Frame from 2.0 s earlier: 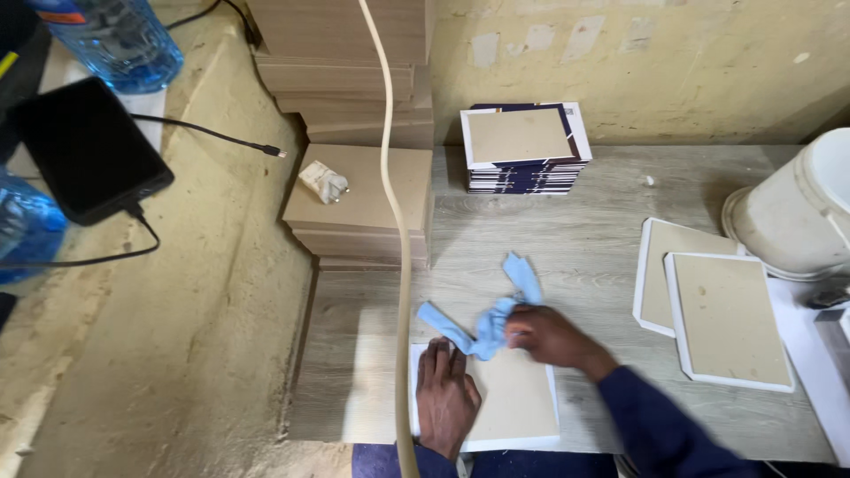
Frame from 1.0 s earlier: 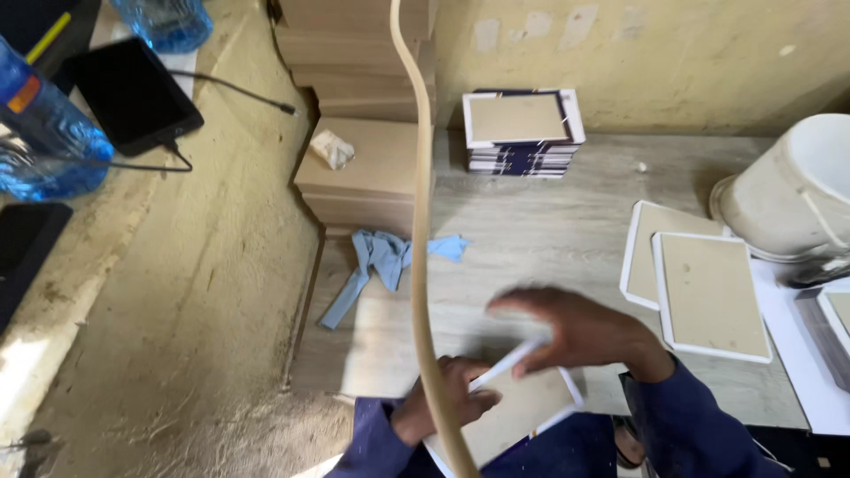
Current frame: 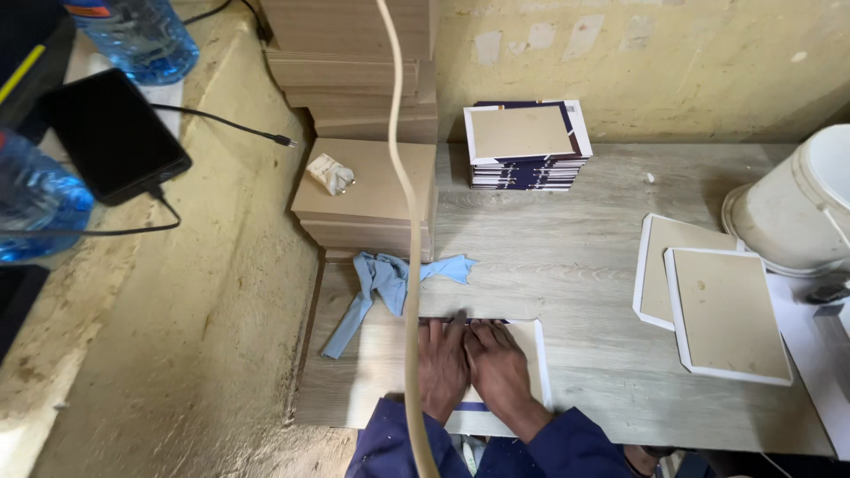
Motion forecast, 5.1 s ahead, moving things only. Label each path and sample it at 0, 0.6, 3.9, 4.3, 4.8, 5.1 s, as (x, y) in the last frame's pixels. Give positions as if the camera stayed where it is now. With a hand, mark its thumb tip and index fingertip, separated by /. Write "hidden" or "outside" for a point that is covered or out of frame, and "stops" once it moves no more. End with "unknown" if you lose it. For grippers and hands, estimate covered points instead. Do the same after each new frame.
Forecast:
light blue cloth: (386, 278) (383, 275) (547, 214) stops
cardboard book cover with navy printed wrap: (478, 366) (477, 370) hidden (523, 311) (517, 323) (509, 319)
right hand: (470, 354)/(465, 340) (423, 310)/(393, 307) outside (659, 373)/(634, 336) (649, 379)/(604, 326) (648, 387)/(595, 330)

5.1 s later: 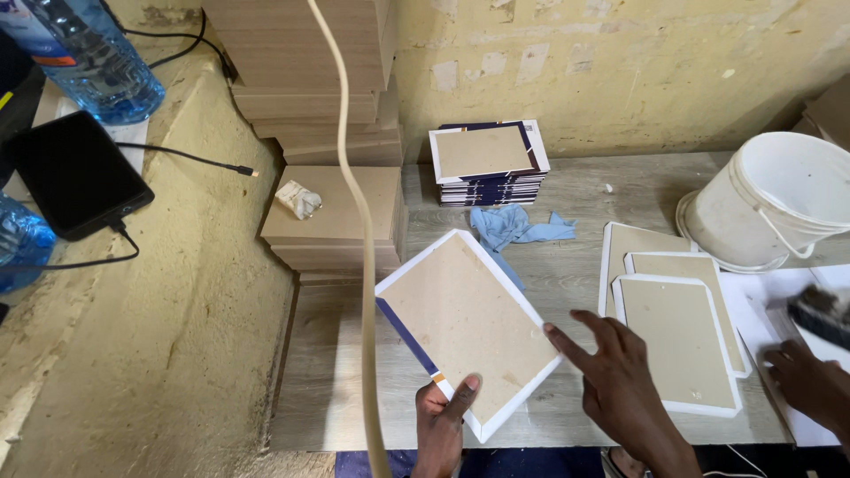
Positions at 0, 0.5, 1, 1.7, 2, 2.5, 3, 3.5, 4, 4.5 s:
light blue cloth: (505, 228) (505, 228) (496, 235) (515, 223) (515, 223) (515, 223) (435, 297) (453, 364) (415, 354) (494, 274)
cardboard book cover with navy printed wrap: (470, 331) (449, 334) (420, 391) (447, 451) (449, 421) (442, 408) stops
left hand: (479, 383)/(444, 423) (461, 383)/(443, 419) (443, 407)/(446, 411) (450, 424)/(459, 405) (453, 374)/(459, 363) (441, 399)/(437, 365) (431, 394)/(424, 370) (427, 398)/(428, 366) (427, 409)/(424, 390) (447, 463)/(443, 462)
right hand: (606, 387)/(551, 336) (592, 379)/(548, 352) (495, 243)/(498, 239) unknown

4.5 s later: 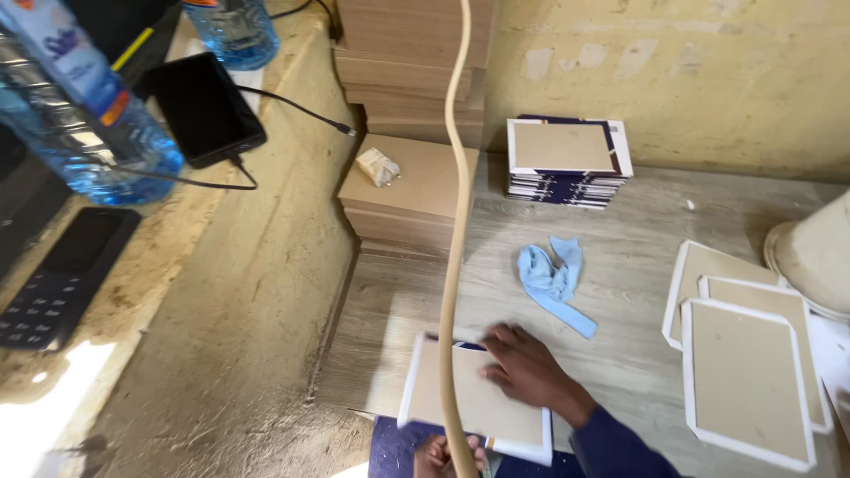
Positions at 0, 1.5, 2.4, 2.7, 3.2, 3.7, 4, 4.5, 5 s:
light blue cloth: (550, 276) (550, 276) (550, 276) (550, 276) (550, 276) (515, 311) (473, 308) (554, 239) (554, 239)
cardboard book cover with navy printed wrap: (478, 396) (506, 415) (508, 402) (498, 416) (494, 396) (498, 394) (496, 396) (496, 401) (503, 401)
left hand: (474, 449)/(471, 448) (464, 362)/(469, 364) (463, 354)/(465, 361) (466, 366)/(465, 377) (469, 357)/(472, 326) (486, 364)/(485, 334) (494, 374)/(489, 375) (475, 453)/(469, 439) (464, 348)/(472, 351)
right hand: (484, 378)/(484, 358) (561, 366)/(553, 353) (570, 356)/(563, 357) (549, 373)/(546, 387) (505, 364)/(516, 349) (504, 338)/(509, 340) (467, 328)/(462, 327) (462, 415)/(464, 418) (546, 350)/(542, 364)

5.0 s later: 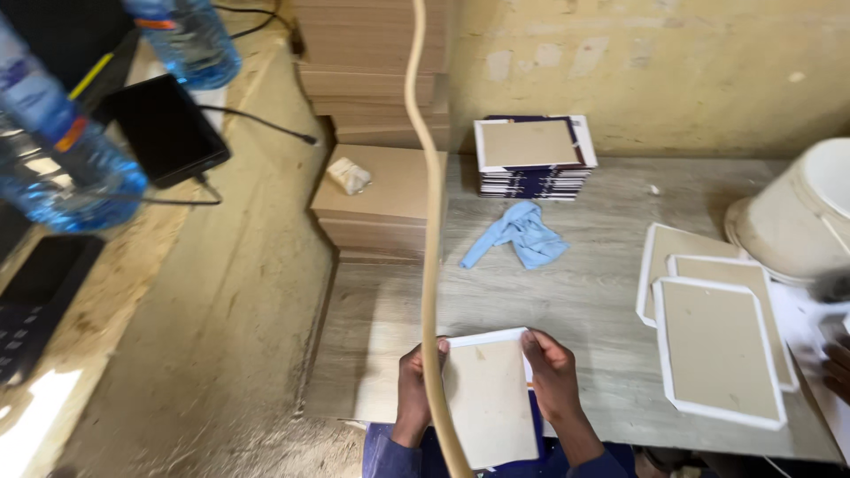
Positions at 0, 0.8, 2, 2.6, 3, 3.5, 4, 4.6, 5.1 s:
light blue cloth: (523, 234) (523, 234) (523, 234) (523, 234) (523, 234) (479, 294) (447, 286) (482, 297) (454, 253)
cardboard book cover with navy printed wrap: (489, 400) (488, 405) (489, 420) (481, 395) (453, 403) stops
left hand: (447, 352)/(455, 354) (446, 357)/(446, 352) (450, 375)/(456, 377) (440, 339)/(446, 334) (472, 375)/(466, 347) (471, 373)/(460, 352) (459, 367)/(459, 375) (460, 373)/(446, 343) (461, 374)/(458, 358)
right hand: (526, 345)/(523, 359) (532, 358)/(525, 361) (544, 379)/(547, 393) (481, 365)/(494, 337) (534, 268)/(526, 252) (476, 356)/(476, 353) (456, 338)/(459, 341) (490, 364)/(501, 364) (499, 361)/(510, 361)

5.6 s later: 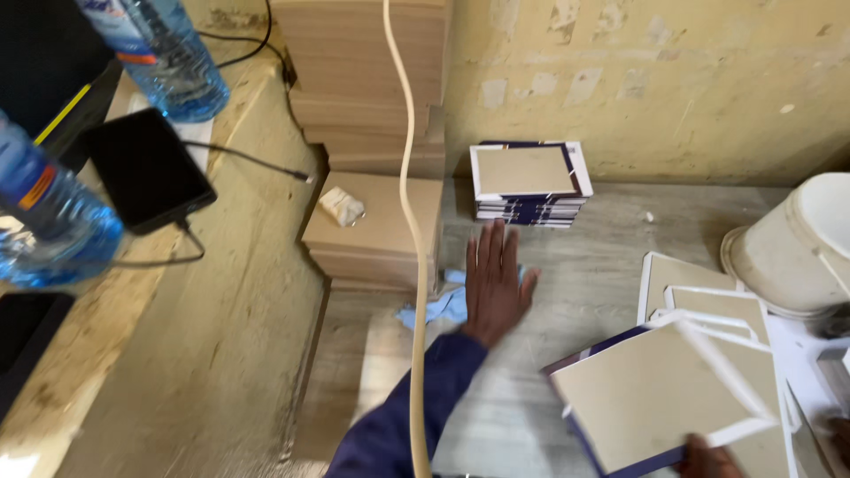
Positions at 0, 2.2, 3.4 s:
light blue cloth: (442, 305) (442, 305) (396, 422)
cardboard book cover with navy printed wrap: (657, 398) (530, 169) (530, 169)
cardboard cover with white paper border: (661, 283) (661, 283) (668, 440)
left hand: (539, 277)/(519, 247) (637, 359)/(637, 373) (414, 461)/(411, 461)
right hand: (704, 429)/(684, 449) outside/(838, 431) outside/(839, 435)

